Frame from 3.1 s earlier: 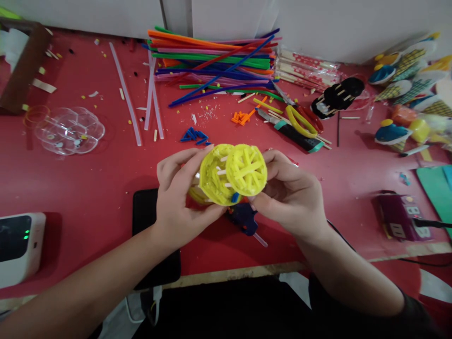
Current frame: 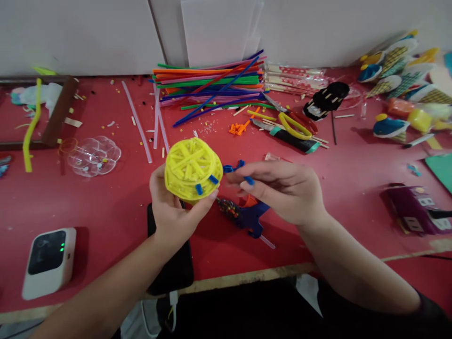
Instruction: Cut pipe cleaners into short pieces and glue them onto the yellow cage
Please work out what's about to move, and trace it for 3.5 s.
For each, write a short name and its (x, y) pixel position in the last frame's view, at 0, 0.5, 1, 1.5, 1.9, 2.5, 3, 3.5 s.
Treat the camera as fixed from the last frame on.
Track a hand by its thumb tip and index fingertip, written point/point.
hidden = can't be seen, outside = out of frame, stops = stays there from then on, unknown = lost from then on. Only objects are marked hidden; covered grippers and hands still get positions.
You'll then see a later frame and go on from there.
yellow pipe cleaner cage: (194, 170) (201, 174) (212, 177) (213, 177) (213, 178) (211, 178) (210, 180) (212, 184)
short blue pipe cleaner piece: (249, 180) (240, 185) (235, 190) (235, 190) hidden hidden hidden hidden
left hand: (214, 192)/(179, 168) (218, 195)/(186, 165) (223, 204)/(196, 168) (226, 207)/(195, 168) (226, 207)/(195, 168) (229, 208)/(197, 168) (228, 213)/(193, 171) (229, 216)/(196, 174)
right hand: (242, 186)/(235, 179) (239, 197)/(237, 193) (237, 194)/(231, 193) (240, 194)/(234, 193) (240, 194)/(232, 192) (243, 201)/(229, 194) (255, 216)/(227, 200) (240, 208)/(228, 205)

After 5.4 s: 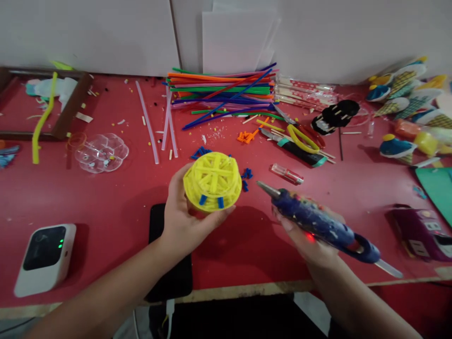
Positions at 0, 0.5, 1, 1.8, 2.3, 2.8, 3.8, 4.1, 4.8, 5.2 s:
yellow pipe cleaner cage: (213, 182) (218, 181) (218, 181) (184, 168) (174, 165) (199, 174) (205, 179) (206, 179) (218, 184) (219, 184)
blue hot glue gun: hidden (298, 229) (299, 230) (284, 223) (248, 220) (252, 227) stops
short blue pipe cleaner piece: hidden hidden hidden hidden hidden hidden hidden (249, 175) (264, 184) (252, 195)
left hand: (233, 208)/(198, 169) (232, 208)/(204, 165) (230, 211)/(201, 164) (212, 193)/(177, 162) (204, 192)/(170, 162) (221, 206)/(193, 173) (224, 210)/(198, 172) (225, 210)/(202, 172) (233, 215)/(200, 171) (232, 213)/(201, 170)

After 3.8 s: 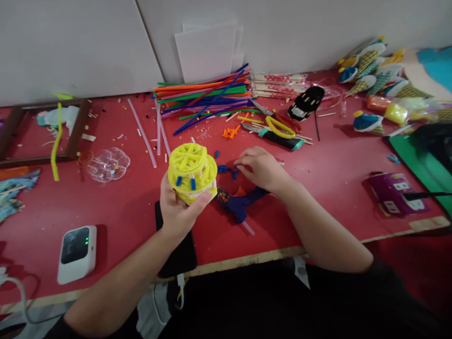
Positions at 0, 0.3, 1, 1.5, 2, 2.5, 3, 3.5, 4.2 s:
yellow pipe cleaner cage: (192, 172) (193, 172) (204, 175) (206, 176) (206, 176) (212, 177) (214, 179) stops
short blue pipe cleaner piece: hidden (236, 167) (236, 169) (228, 179) (230, 183) (232, 186) hidden hidden hidden
left hand: (211, 195)/(185, 167) (212, 195)/(188, 167) (221, 199)/(188, 167) (221, 199)/(188, 167) (221, 200)/(187, 168) (224, 202)/(195, 166) (225, 201)/(199, 167) stops
right hand: (239, 165)/(232, 169) (230, 169)/(228, 173) (236, 173)/(235, 171) (226, 183)/(233, 182) (227, 187)/(229, 183) (233, 187)/(234, 187) (230, 189)/(233, 190) (229, 189)/(236, 188) (228, 192)/(233, 190)

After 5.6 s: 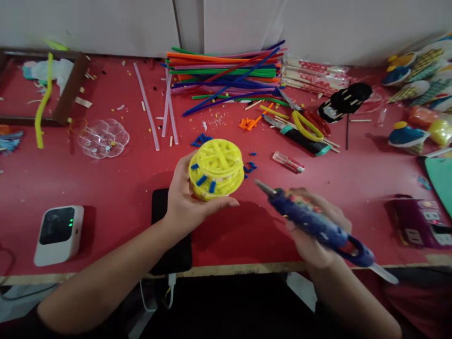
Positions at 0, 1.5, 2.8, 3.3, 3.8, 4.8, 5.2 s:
yellow pipe cleaner cage: (216, 169) (223, 173) (211, 159) (227, 164) (229, 165) (225, 163) (223, 162)
blue hot glue gun: hidden (294, 217) (306, 215) (305, 213) (304, 212) (301, 210) (308, 216)
short blue pipe cleaner piece: (213, 186) (221, 194) (201, 174) (213, 172) (214, 174) (206, 163) (202, 159)
left hand: (239, 207)/(209, 158) (237, 210)/(213, 154) (227, 190)/(195, 149) (229, 195)/(215, 147) (230, 196)/(215, 145) unknown

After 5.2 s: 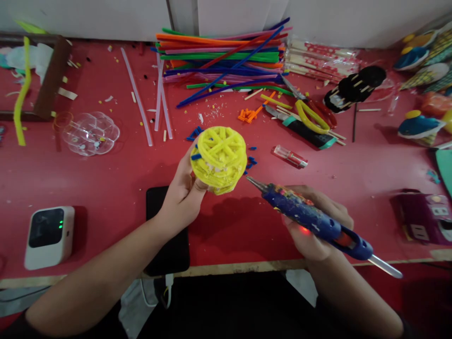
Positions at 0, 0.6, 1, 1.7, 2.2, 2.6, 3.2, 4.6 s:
yellow pipe cleaner cage: (219, 159) (226, 165) (226, 166) (223, 162) (164, 134) (191, 145) (192, 146) (214, 152)
blue hot glue gun: (312, 218) (306, 212) (307, 212) (307, 211) (253, 214) (250, 220) stops
short blue pipe cleaner piece: (196, 156) (203, 161) (204, 164) (199, 162) (137, 140) (163, 148) (177, 163) (213, 175)
short blue pipe cleaner piece: hidden hidden hidden hidden hidden hidden (252, 163) (234, 169)
left hand: (214, 180)/(211, 151) (215, 186)/(218, 153) (217, 188)/(208, 141) (214, 182)/(207, 140) (169, 153)/(170, 150) (195, 171)/(193, 153) (203, 181)/(191, 155) (213, 181)/(206, 159)
right hand: (285, 215)/(280, 206) (287, 215)/(279, 209) (289, 217)/(284, 213) (289, 216)/(286, 213) (269, 219)/(254, 203) (258, 177)/(254, 180) (247, 168)/(246, 170) (247, 170)/(248, 178)

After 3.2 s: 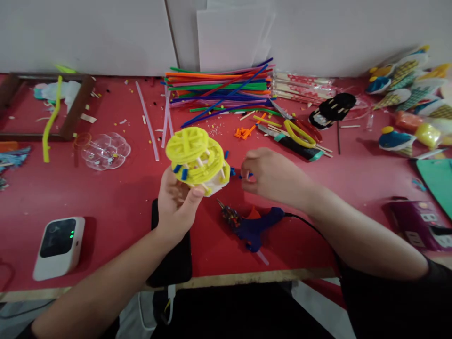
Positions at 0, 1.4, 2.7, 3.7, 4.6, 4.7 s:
yellow pipe cleaner cage: (197, 160) (215, 165) (187, 157) (213, 172) (217, 175) (218, 176)
short blue pipe cleaner piece: (184, 174) (215, 185) (167, 163) (197, 184) (203, 190) (203, 190)
short blue pipe cleaner piece: (250, 174) (232, 179) (181, 163) (216, 192) (223, 196) (223, 197)
short blue pipe cleaner piece: hidden hidden (248, 172) (242, 169) (239, 186) (239, 187)
left hand: (206, 189)/(196, 167) (214, 190)/(208, 171) (186, 172)/(183, 163) (222, 204)/(206, 173) (225, 205)/(211, 170) (225, 204)/(213, 171)
right hand: (246, 179)/(244, 181) (243, 179)/(244, 186) (251, 165)/(247, 170) (248, 170)/(248, 179) (247, 188)/(247, 192) (246, 187)/(245, 191)

